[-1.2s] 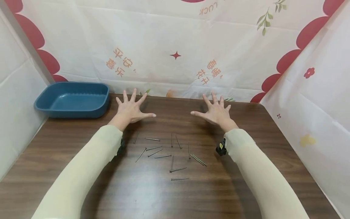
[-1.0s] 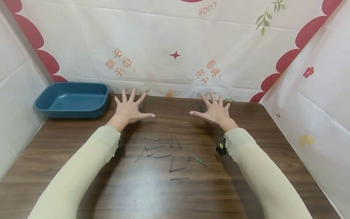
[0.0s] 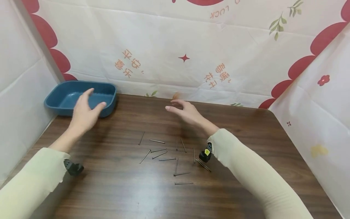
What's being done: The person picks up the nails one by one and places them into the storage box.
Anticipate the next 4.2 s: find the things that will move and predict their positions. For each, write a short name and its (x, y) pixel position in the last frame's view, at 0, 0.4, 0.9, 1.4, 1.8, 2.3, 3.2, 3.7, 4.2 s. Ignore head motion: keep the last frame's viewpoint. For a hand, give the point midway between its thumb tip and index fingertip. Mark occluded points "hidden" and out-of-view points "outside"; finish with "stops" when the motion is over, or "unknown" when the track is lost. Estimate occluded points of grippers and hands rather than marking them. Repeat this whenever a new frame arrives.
blue plastic storage box: (80, 98) (80, 98) (80, 98) (83, 98) (86, 99) (92, 100) (124, 102) (143, 103) (160, 104)
left hand: (103, 94) (58, 97) (54, 99) (49, 100) (53, 100) (60, 101) (98, 100) (118, 101) (136, 102)
right hand: (174, 104) (159, 105) (135, 109) (122, 102) (119, 100) (127, 100) (158, 103) (176, 105) (193, 107)

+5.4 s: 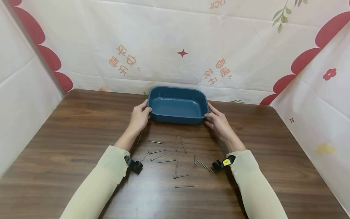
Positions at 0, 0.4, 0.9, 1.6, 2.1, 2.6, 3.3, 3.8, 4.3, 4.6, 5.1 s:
long metal nail: (139, 139) (139, 139) (139, 139) (139, 139) (139, 139) (139, 139) hidden hidden hidden hidden (148, 124)
left hand: (155, 103) (155, 103) (156, 103) (147, 94) (151, 123) (146, 136) (144, 137) (144, 134) (144, 134) (144, 131) (153, 125)

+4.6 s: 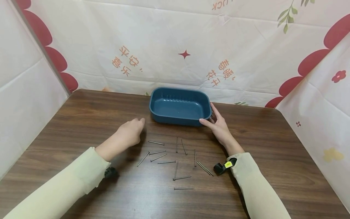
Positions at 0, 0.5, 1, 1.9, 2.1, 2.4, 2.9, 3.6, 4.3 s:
long metal nail: hidden (149, 124) (159, 114) (168, 97) (168, 97) (170, 99) (168, 101) (168, 103) (164, 105)
left hand: (145, 131) (154, 126) (164, 115) (173, 97) (174, 97) (177, 98) (174, 99) (175, 101) (180, 96)

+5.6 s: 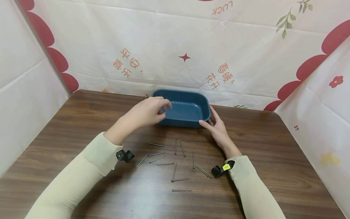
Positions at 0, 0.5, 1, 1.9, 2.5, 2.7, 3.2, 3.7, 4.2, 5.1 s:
long metal nail: (155, 144) (155, 144) (155, 144) (157, 144) (160, 143) (160, 142) (159, 141) (160, 139) (162, 135) (167, 113)
left hand: (173, 111) (170, 128) (166, 137) (165, 143) (165, 144) (164, 143) (164, 142) (166, 140) (168, 135) (173, 114)

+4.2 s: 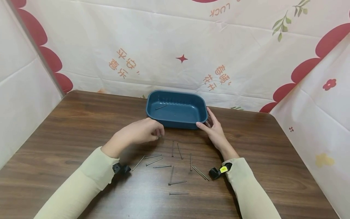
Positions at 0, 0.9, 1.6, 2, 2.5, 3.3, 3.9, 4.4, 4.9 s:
long metal nail: (159, 136) (164, 114) (167, 106) (166, 103) (170, 104) (171, 108) (166, 110) stops
left hand: (165, 136) (171, 115) (173, 106) (173, 103) (177, 104) (178, 107) (179, 107) (179, 112) (174, 121)

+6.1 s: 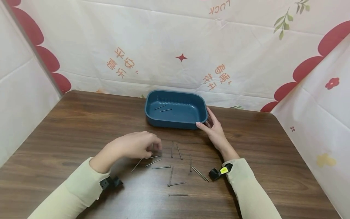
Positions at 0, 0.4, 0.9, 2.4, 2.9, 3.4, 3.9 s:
long metal nail: (152, 157) (152, 157) (156, 156) (159, 151) (160, 145) (159, 129) (162, 116)
left hand: (160, 153) (161, 155) (161, 155) (164, 151) (166, 144) (166, 129) (169, 116)

